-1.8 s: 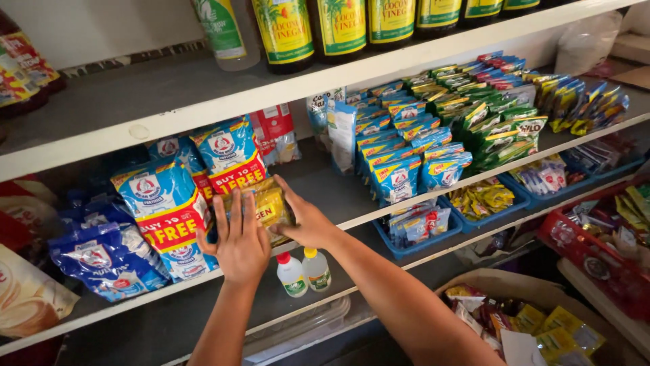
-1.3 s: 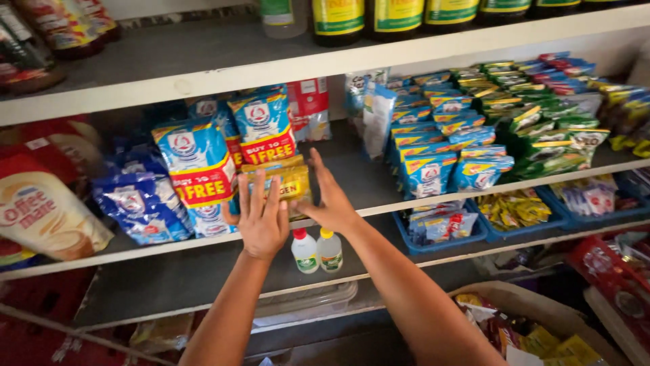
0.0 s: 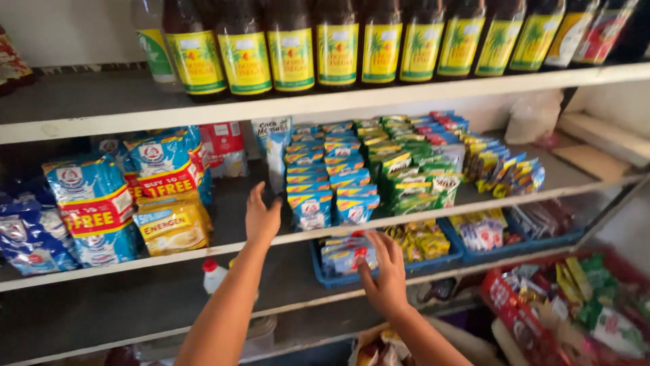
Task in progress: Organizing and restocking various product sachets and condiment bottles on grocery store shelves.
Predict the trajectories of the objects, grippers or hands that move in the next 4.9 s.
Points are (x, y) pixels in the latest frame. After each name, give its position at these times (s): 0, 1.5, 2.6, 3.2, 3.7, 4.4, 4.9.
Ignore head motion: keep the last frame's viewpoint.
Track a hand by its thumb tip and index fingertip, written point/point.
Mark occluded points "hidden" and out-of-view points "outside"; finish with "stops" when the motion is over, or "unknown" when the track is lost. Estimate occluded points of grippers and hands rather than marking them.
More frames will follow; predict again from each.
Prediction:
short folded strip of blue Bear Brand sachets: (309, 195) (309, 195) (309, 195) (309, 195) (313, 194) (322, 197) (320, 202)
left hand: (280, 201)/(264, 183) (265, 168)/(265, 163) (280, 174)/(266, 160) (274, 190)/(256, 168) (317, 222)/(293, 177) (328, 222)/(298, 177) (326, 227)/(301, 185)
right hand: (361, 259)/(369, 233) (265, 190)/(265, 173) (265, 177)/(281, 170) (245, 202)/(271, 180) (322, 246)/(324, 222) (343, 260)/(339, 231) (338, 263)/(334, 235)

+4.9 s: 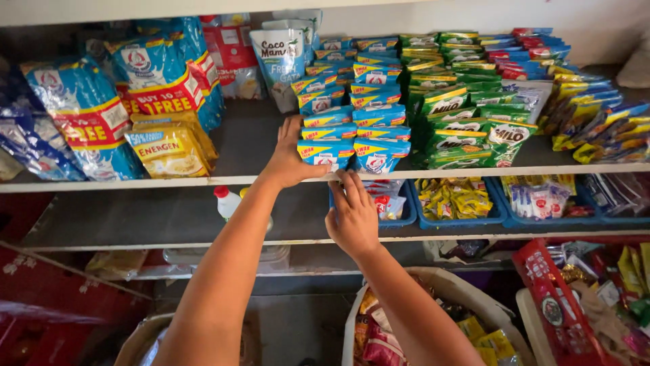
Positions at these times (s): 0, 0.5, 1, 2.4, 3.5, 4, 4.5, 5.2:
short folded strip of blue Bear Brand sachets: (327, 137) (318, 131) (302, 128) (281, 137) (241, 90) (236, 87) (238, 91) (239, 99)
left hand: (328, 168)/(306, 114) (323, 151)/(313, 109) (304, 151)/(304, 112) (263, 110)/(268, 90) (250, 123)/(219, 96) (245, 134)/(238, 103) (248, 135)/(237, 104) (273, 134)/(274, 121)
right hand: (334, 210)/(334, 180) (318, 194)/(325, 164) (291, 162)/(336, 121) (270, 177)/(313, 124) (248, 124)/(269, 82) (239, 114)/(259, 73) (237, 114)/(255, 71) (290, 142)/(293, 140)

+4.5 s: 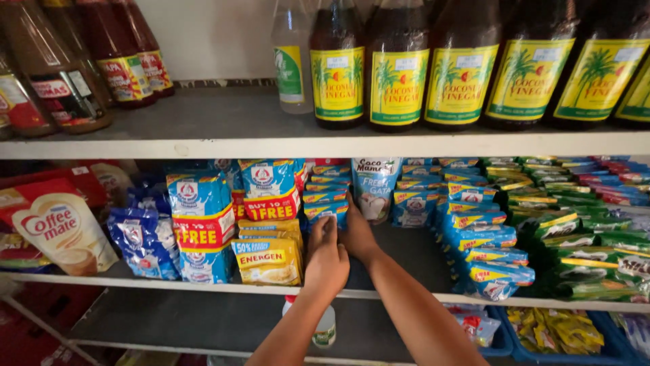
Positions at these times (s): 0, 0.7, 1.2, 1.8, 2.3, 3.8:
long folded strip of blue Bear Brand sachets: (416, 196) (416, 196) (415, 190) (420, 196) (418, 191) (414, 216)
left hand: (340, 245)/(332, 216) (362, 244)/(362, 232) (403, 217)/(385, 196) (405, 220)/(391, 198) (413, 214)/(389, 184) (409, 226)/(406, 210)
right hand: (325, 224)/(344, 187) (381, 254)/(383, 251) (408, 255)/(410, 254) (413, 258)/(413, 257) (414, 257)/(413, 253) (407, 297)/(399, 272)

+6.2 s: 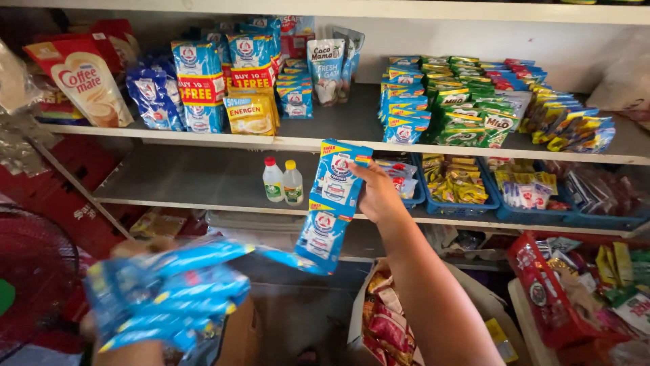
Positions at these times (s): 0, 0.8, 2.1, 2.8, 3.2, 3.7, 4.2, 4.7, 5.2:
long folded strip of blue Bear Brand sachets: (183, 295) (349, 184) (390, 205) (403, 254) (402, 260) (411, 260) (422, 242) (441, 245) (461, 238)
left hand: outside/(224, 310) (328, 186)/(346, 162) (356, 178)/(378, 172) (384, 246)/(405, 215) (387, 251)/(404, 221) (397, 242)/(408, 225) (426, 245)/(418, 207) (428, 254)/(422, 189) (452, 230)/(436, 173)
right hand: (350, 165)/(344, 159) (364, 187)/(390, 149) (433, 263)/(429, 261) (451, 227)/(449, 221) (445, 232)/(440, 219) (471, 248)/(451, 233) (428, 263)/(455, 233) (458, 268)/(447, 235) (487, 259)/(460, 221)

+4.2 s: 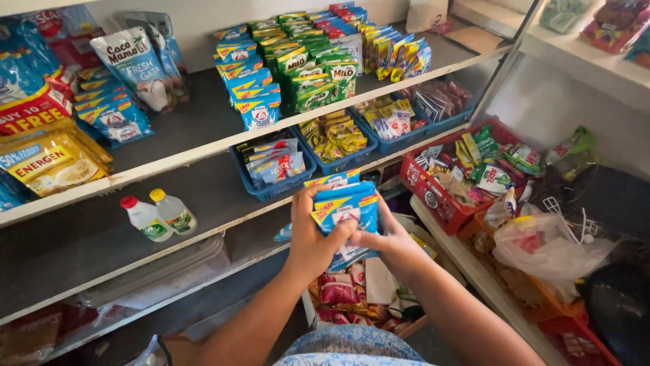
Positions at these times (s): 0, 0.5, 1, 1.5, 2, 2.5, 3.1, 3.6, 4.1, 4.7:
long folded strip of blue Bear Brand sachets: (342, 217) (360, 212) (373, 197) (367, 193) (381, 191) (393, 176) (384, 205) (391, 193) (413, 187) (349, 208)
left hand: (347, 220)/(325, 187) (354, 230)/(320, 169) (363, 197)/(326, 147) (369, 186)/(348, 142) (369, 171)/(359, 137) (346, 224)/(341, 216) (336, 175)/(341, 177) (347, 170)/(349, 168) (338, 250)/(335, 219) (289, 195)/(305, 185)
right hand: (356, 234)/(365, 192) (381, 225)/(359, 197) (400, 205)/(364, 179) (383, 207)/(370, 179) (392, 188)/(379, 176) (437, 172)/(409, 158) (417, 204)/(388, 188) (393, 201)/(380, 172) (419, 198)/(403, 176) (387, 206)/(356, 202)

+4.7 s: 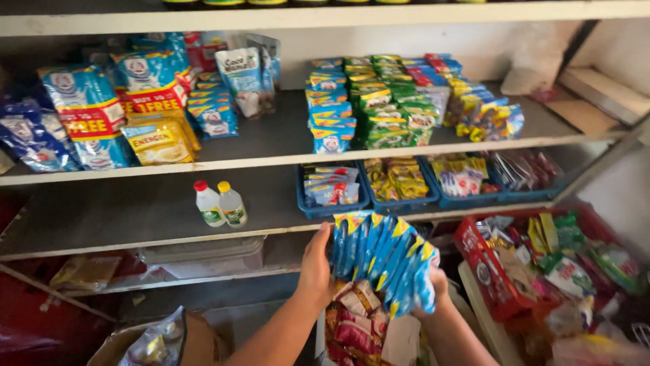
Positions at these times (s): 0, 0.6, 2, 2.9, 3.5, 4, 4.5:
long folded strip of blue Bear Brand sachets: (383, 258) (237, 158) (205, 122) (197, 121) (193, 119) (197, 126) (199, 131)
left hand: (327, 226)/(345, 221) (215, 153)/(194, 124) (208, 150)/(202, 108) (208, 144)/(186, 97) (207, 151)/(188, 101) (205, 154)/(193, 110) (198, 150)/(189, 115)
right hand: (425, 269)/(393, 252) (262, 165)/(258, 146) (215, 155)/(222, 99) (201, 159)/(219, 94) (211, 108)/(214, 82) (216, 100)/(202, 90) (218, 106)/(205, 110)

